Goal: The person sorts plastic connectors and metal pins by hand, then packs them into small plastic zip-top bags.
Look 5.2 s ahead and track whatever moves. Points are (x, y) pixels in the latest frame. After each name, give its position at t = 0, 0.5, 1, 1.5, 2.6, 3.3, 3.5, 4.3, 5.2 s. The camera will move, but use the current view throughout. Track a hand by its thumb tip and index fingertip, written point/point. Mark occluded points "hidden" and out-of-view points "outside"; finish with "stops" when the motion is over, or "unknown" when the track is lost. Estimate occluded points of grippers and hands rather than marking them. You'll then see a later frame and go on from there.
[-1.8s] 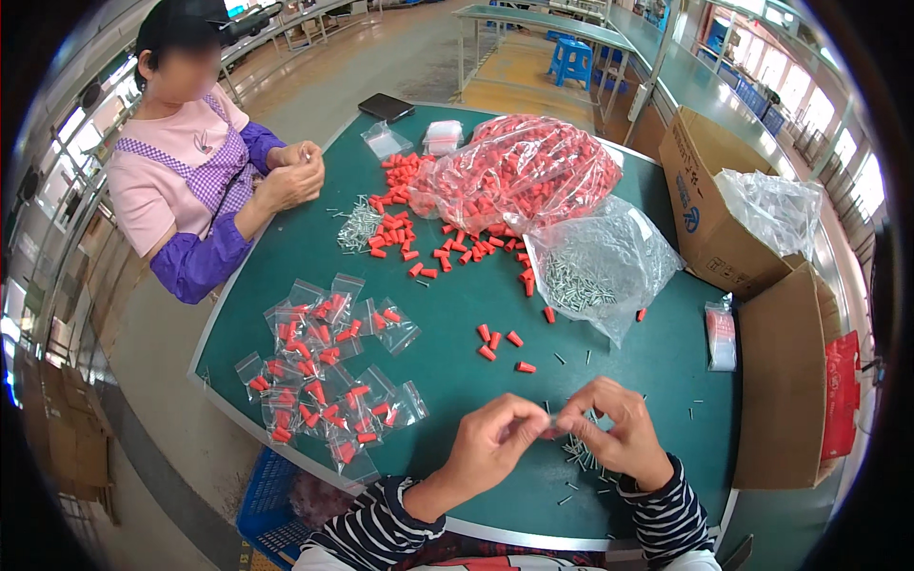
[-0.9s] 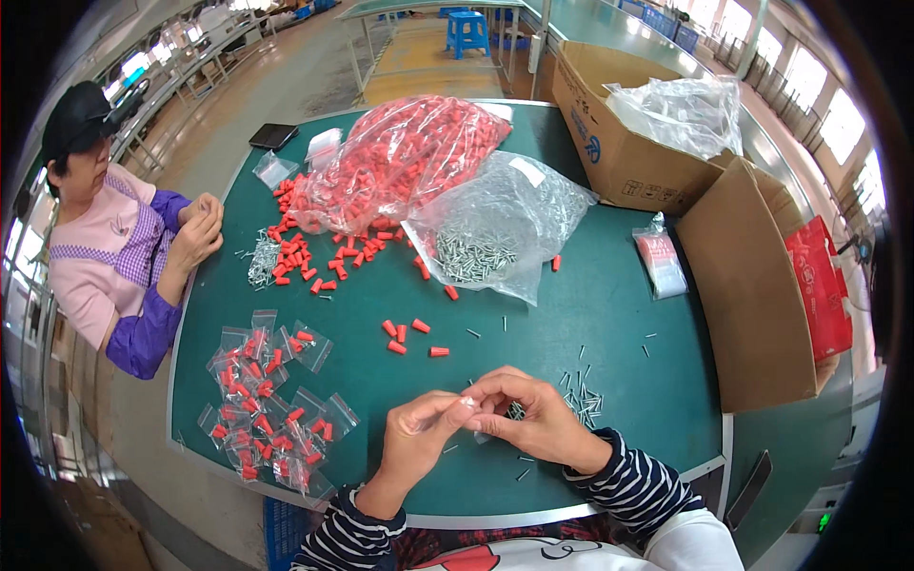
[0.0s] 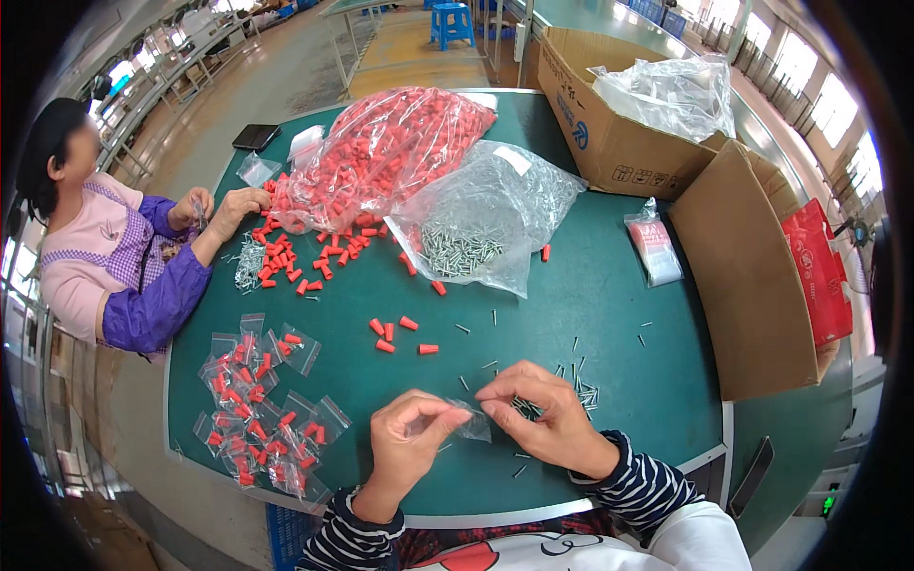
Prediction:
small clear zip bag: (470, 421) (470, 430) (464, 431) (465, 422) (474, 424) (475, 454) (474, 432) (464, 409) (472, 415)
pinch of metal pins: hidden hidden hidden hidden hidden hidden (527, 388) (501, 386) hidden
left hand: (462, 416)/(454, 410) (458, 418)/(462, 413) (459, 419)/(459, 412) (454, 411)/(455, 410) (461, 424)/(460, 419) (495, 464)/(496, 430) (489, 448)/(481, 416) (478, 432)/(462, 398) (486, 434)/(470, 399)
right hand: (487, 411)/(486, 397) (478, 427)/(483, 418) (486, 429)/(482, 419) (483, 430)/(469, 409) (492, 443)/(493, 421) (519, 464)/(500, 457) (539, 393)/(541, 383) (511, 400)/(508, 387) (455, 361)/(449, 344)

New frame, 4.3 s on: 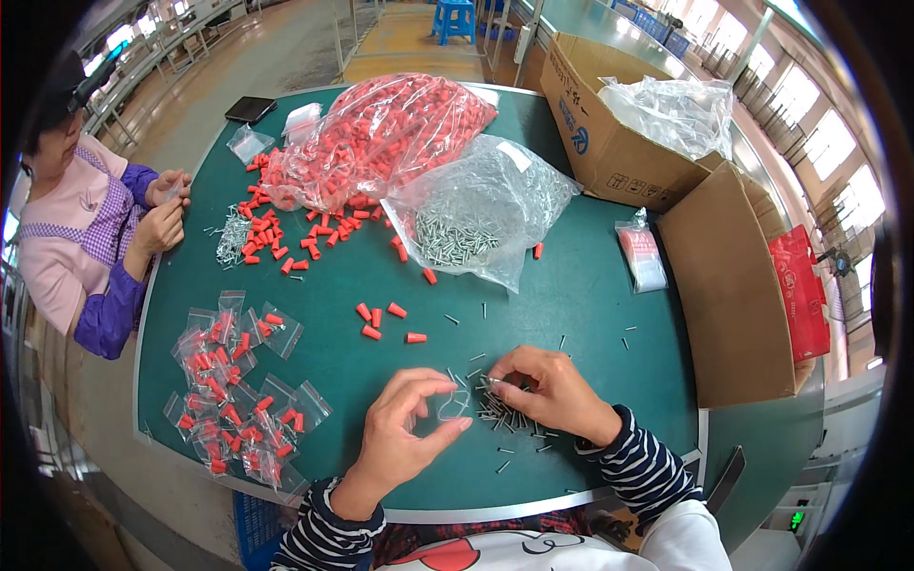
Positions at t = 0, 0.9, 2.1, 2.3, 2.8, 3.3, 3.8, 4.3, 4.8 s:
red plastic connector: (416, 337) (416, 337) (440, 326) (447, 369) (441, 401) hidden hidden hidden hidden
left hand: (464, 425)/(451, 390) (472, 428)/(459, 391) (456, 408)/(434, 371) (457, 409)/(435, 372) (456, 411)/(440, 373) (443, 404)/(438, 373) (436, 401)/(437, 394) (450, 402)/(443, 394) (402, 373)/(422, 357)
right hand: (498, 394)/(495, 381) (445, 352)/(441, 334) (455, 337)/(441, 326) (454, 380)/(444, 366) (464, 403)/(448, 390) (466, 398)/(453, 378) (467, 389)/(467, 384) (462, 397)/(461, 393) (446, 345)/(431, 310)

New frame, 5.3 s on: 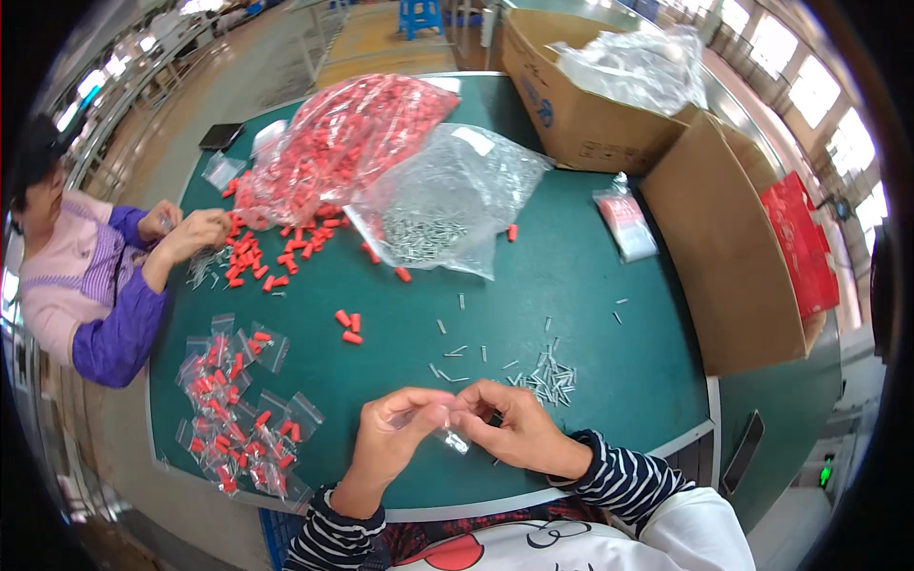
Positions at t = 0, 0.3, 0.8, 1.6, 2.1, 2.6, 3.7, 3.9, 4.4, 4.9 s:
small clear zip bag: (451, 431) (457, 427) (452, 401) (436, 400) (439, 388) (451, 406) (449, 396) (443, 410) (462, 448) (419, 418)
left hand: (448, 414)/(450, 402) (442, 408)/(441, 401) (446, 421)/(434, 415) (452, 427)/(441, 421) (434, 406)/(436, 406) (442, 418)/(442, 410) (429, 403)/(428, 406) (434, 419)/(428, 417) (479, 468)/(481, 421) (434, 437)/(421, 396)
right hand: (452, 421)/(453, 415) (468, 422)/(465, 412) (463, 425)/(457, 414) (453, 424)/(452, 415) (445, 419)/(456, 408) (458, 420)/(446, 398) (459, 417)/(461, 410) (474, 434)/(463, 417) (494, 465)/(472, 457) (495, 361)/(489, 352)

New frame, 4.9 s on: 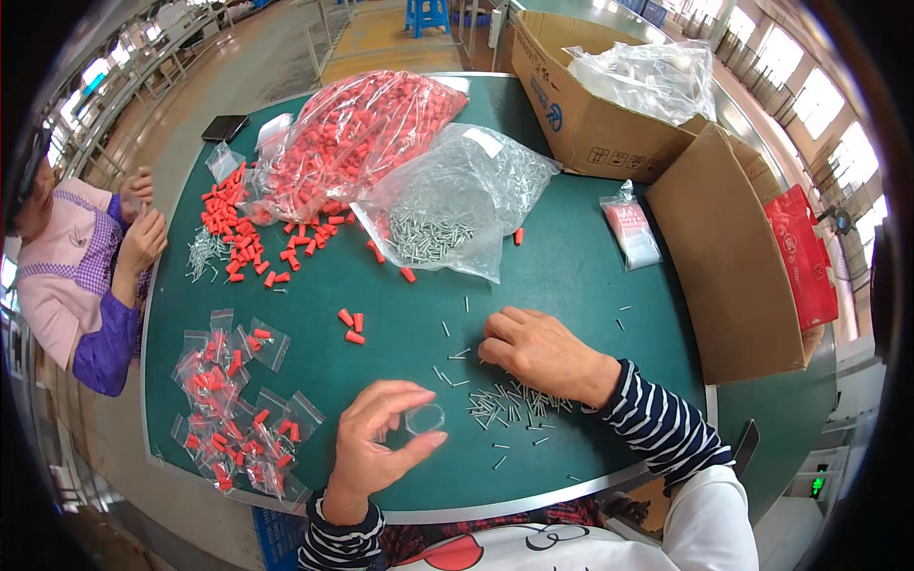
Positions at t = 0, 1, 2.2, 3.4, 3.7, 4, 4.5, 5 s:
small clear zip bag: (423, 420) (418, 391) (414, 391) (405, 397) (412, 392) (422, 391) (420, 392) (400, 431)
red plastic connector: (357, 321) (357, 321) (399, 329) hidden hidden hidden hidden hidden
pinch of metal pins: (481, 357) (440, 370) hidden hidden hidden hidden hidden hidden
left hand: (437, 439)/(425, 397) (435, 408)/(414, 370) (436, 405)/(411, 368) (422, 414)/(407, 363) (400, 398)/(393, 356) (410, 398)/(404, 384) (407, 393)/(402, 389) (399, 435)/(389, 433)
right hand: (499, 363)/(493, 354) (448, 373)/(444, 367) (416, 336)/(411, 324) (424, 401)/(419, 380) (424, 396)/(425, 384) (434, 391)/(436, 385) (434, 389)/(435, 384) (411, 430)/(406, 424)

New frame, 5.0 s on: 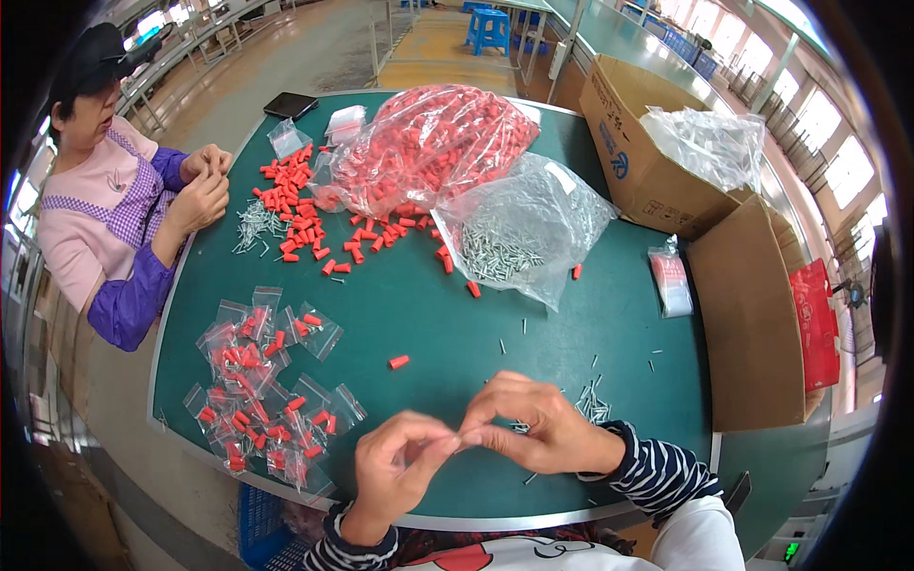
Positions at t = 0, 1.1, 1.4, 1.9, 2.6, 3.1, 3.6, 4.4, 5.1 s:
large plastic bag of red connectors: (428, 147) (428, 147) (428, 147) (428, 147) (428, 147) (428, 147) (450, 145) stops
pile of filled zip bags: (269, 385) (270, 403) (254, 425) (249, 442) hidden hidden hidden hidden hidden
left hand: (455, 441)/(445, 438) (261, 302)/(277, 285) (251, 340)/(272, 325) (247, 394)/(268, 380) (177, 411)/(187, 394) (306, 245)/(305, 207) (370, 126)/(369, 127) (371, 140)/(370, 143) (354, 193)/(357, 181)
right hand: (474, 437)/(470, 431) (321, 459)/(289, 361) (289, 480)/(254, 385) (282, 477)/(259, 382) (241, 426)/(238, 363) (374, 266)/(366, 244) (389, 242)/(382, 228) (419, 190)/(421, 179) (371, 178)/(391, 154)

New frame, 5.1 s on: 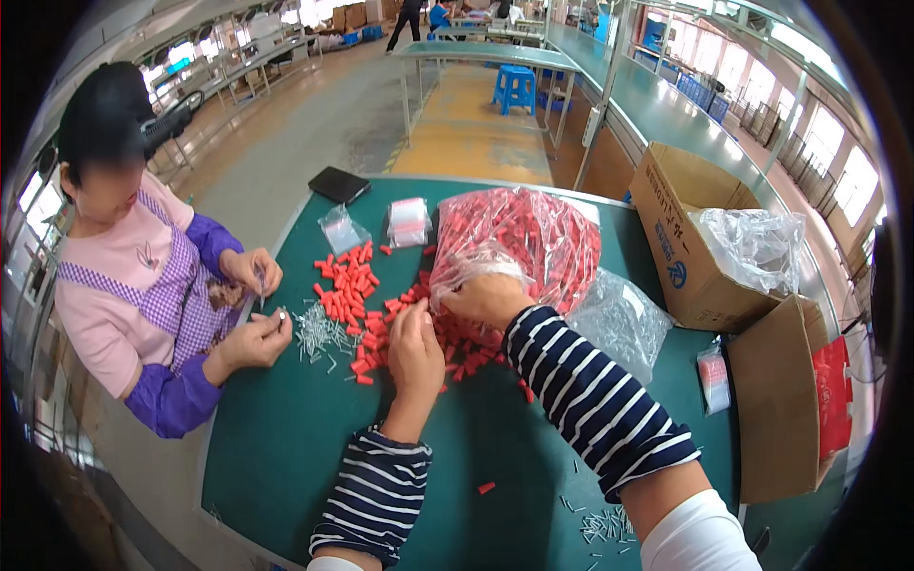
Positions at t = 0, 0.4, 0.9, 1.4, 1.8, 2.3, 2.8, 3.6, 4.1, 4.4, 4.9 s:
large plastic bag of red connectors: (516, 254) (514, 260) (516, 261) (512, 274) (513, 279) (515, 277) (511, 274) (501, 282) stops
heap of loose red connectors: (464, 350) (451, 367) (455, 377) (428, 401) (451, 409) (451, 409) (442, 415) (560, 529) (568, 515) stops
left hand: (427, 315)/(428, 299) (426, 322)/(427, 307) (413, 314)/(417, 304) (421, 319)/(430, 313) (434, 340)/(423, 325) (443, 265)/(454, 264) (421, 351)/(426, 326) (557, 450)/(566, 423) (385, 448)/(386, 422) (472, 412)/(481, 385) (448, 546)/(458, 516)
right hand: (440, 295)/(456, 264) (442, 346)/(444, 307) (462, 284)/(479, 287) (443, 396)/(433, 362) (532, 401)/(530, 375) (495, 404)/(523, 366) (473, 376)/(480, 347) (572, 479)/(565, 462) (597, 483)/(595, 460) (629, 457)/(623, 444) (640, 561)/(667, 487)

